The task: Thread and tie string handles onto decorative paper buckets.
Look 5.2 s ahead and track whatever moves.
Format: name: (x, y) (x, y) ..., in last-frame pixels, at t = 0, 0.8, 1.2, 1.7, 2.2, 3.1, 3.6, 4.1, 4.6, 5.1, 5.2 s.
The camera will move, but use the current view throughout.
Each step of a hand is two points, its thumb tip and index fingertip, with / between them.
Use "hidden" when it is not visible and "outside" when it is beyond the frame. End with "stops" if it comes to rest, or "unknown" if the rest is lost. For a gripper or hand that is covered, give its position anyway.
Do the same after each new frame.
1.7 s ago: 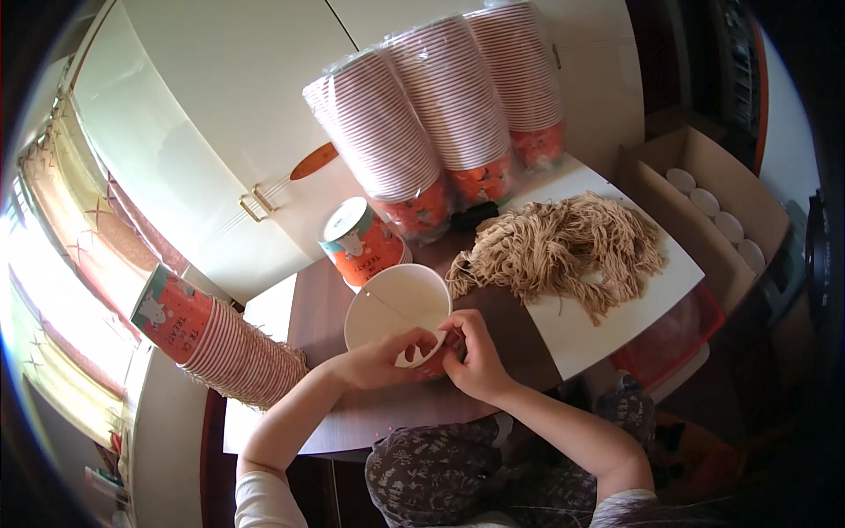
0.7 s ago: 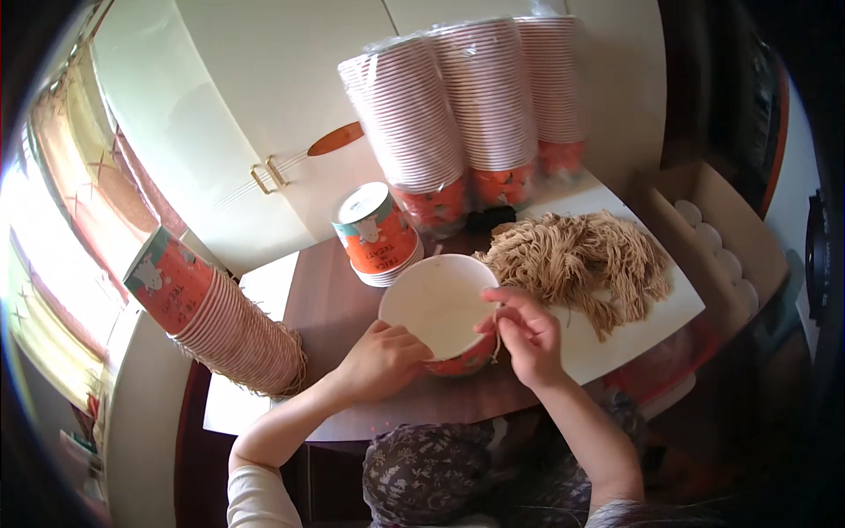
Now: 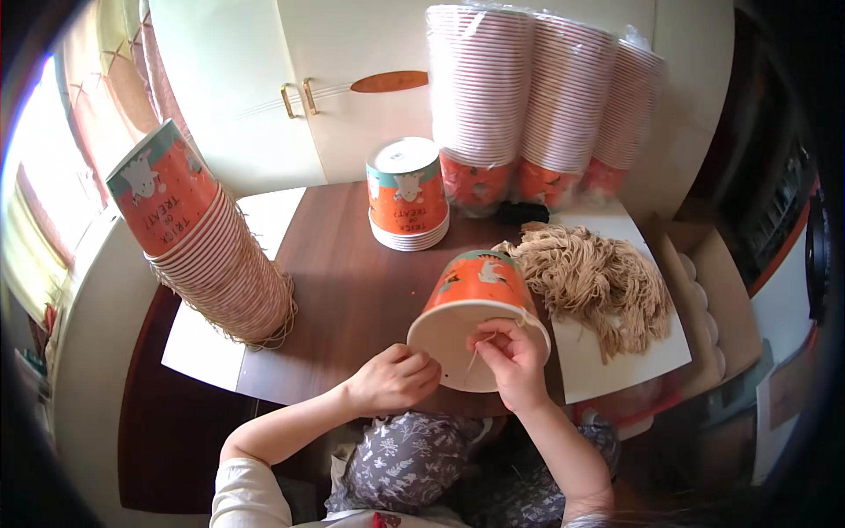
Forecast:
orange paper bucket: (479, 314) (481, 319) (483, 321) (483, 321) (482, 319) (488, 283) (494, 288) (497, 303) (480, 327) (481, 340) (477, 342)
tan twine string: (475, 351) (466, 344) (456, 355) (450, 355) (449, 354) (455, 330) (459, 342) (446, 339) (441, 337) (444, 333) (450, 341)
left hand: (419, 380)/(437, 368) (421, 387)/(430, 379) (423, 388)/(434, 383) (425, 390)/(432, 385) (423, 388)/(434, 383) (438, 360)/(443, 346) (454, 346)/(457, 344) (415, 345)/(416, 350) (422, 330)/(426, 334) (431, 340)/(437, 332) (433, 342)/(439, 337)
right hand: (478, 344)/(480, 325) (460, 397)/(468, 386) (460, 373)/(465, 365) (456, 374)/(458, 365) (454, 373)/(457, 365) (472, 349)/(467, 342) (466, 352)/(460, 331) (460, 364)/(453, 334) (451, 375)/(456, 367) (465, 371)/(459, 360) (468, 370)/(441, 353)

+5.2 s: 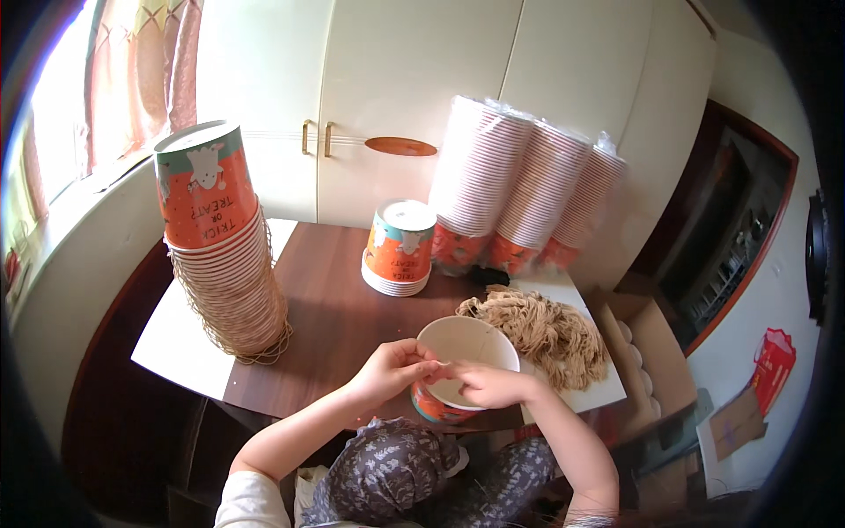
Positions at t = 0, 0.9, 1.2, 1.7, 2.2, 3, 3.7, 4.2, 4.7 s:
tan twine string: (444, 364) (453, 364) (440, 356) (428, 374) (432, 382) (489, 354) (495, 352) stops
left hand: (434, 362)/(436, 360) (438, 384)/(440, 378) (435, 380)/(435, 377) (420, 372)/(431, 378) (424, 372)/(432, 381) (431, 378)/(430, 371) (433, 394)/(430, 382) (426, 387)/(429, 377) (431, 384)/(433, 375)
right hand: (454, 388)/(433, 375) (465, 350)/(459, 344) (444, 332)/(436, 325) (435, 367)/(436, 354) (437, 402)/(438, 397) (435, 387)/(438, 378) (441, 381)/(446, 370) stops

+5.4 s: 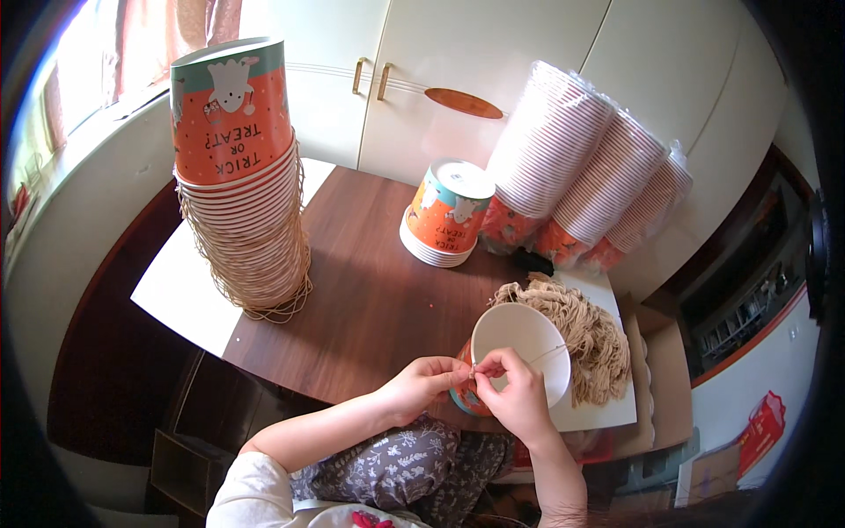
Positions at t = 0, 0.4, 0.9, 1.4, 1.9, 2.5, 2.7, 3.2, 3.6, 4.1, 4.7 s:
tan twine string: (541, 355) (541, 354) (540, 353) (542, 352) (478, 375) (481, 373) (481, 374) (480, 371) (479, 372) (480, 369) (483, 360)
left hand: (464, 368)/(471, 372) (461, 369)/(471, 373) (462, 368)/(471, 373) (471, 387)/(475, 376) (474, 378)/(472, 374) (473, 373)/(476, 371) (474, 372)/(477, 371) (474, 373)/(476, 371) (471, 373)/(474, 375) (467, 374)/(471, 373) (476, 371)/(477, 356)

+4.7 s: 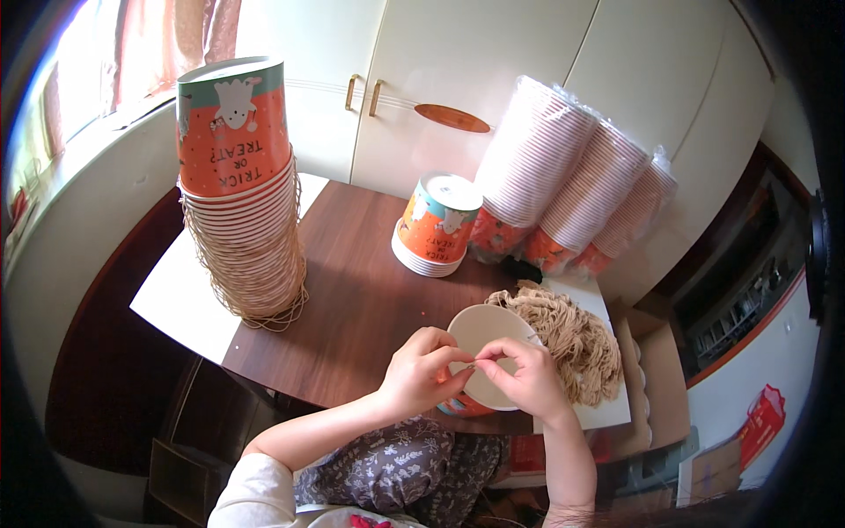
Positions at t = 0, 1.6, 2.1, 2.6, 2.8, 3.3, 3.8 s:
orange paper bucket: (491, 360) (489, 360) (489, 360) (489, 360) (484, 363) (489, 377) (390, 44)
tan twine string: (474, 362) (472, 360) (476, 357) (480, 359) (481, 377) (451, 396) (314, 192)
left hand: (468, 372)/(468, 358) (452, 377)/(457, 371) (451, 373)/(454, 364) (449, 365)/(449, 357) (435, 351)/(433, 345) (458, 340)/(447, 351) (290, 99)/(273, 107)
right hand: (482, 362)/(481, 357) (487, 346)/(493, 344) (494, 344)/(498, 345) (504, 363)/(511, 355) (518, 411)/(530, 393) (449, 451)/(461, 433) (359, 283)/(352, 254)

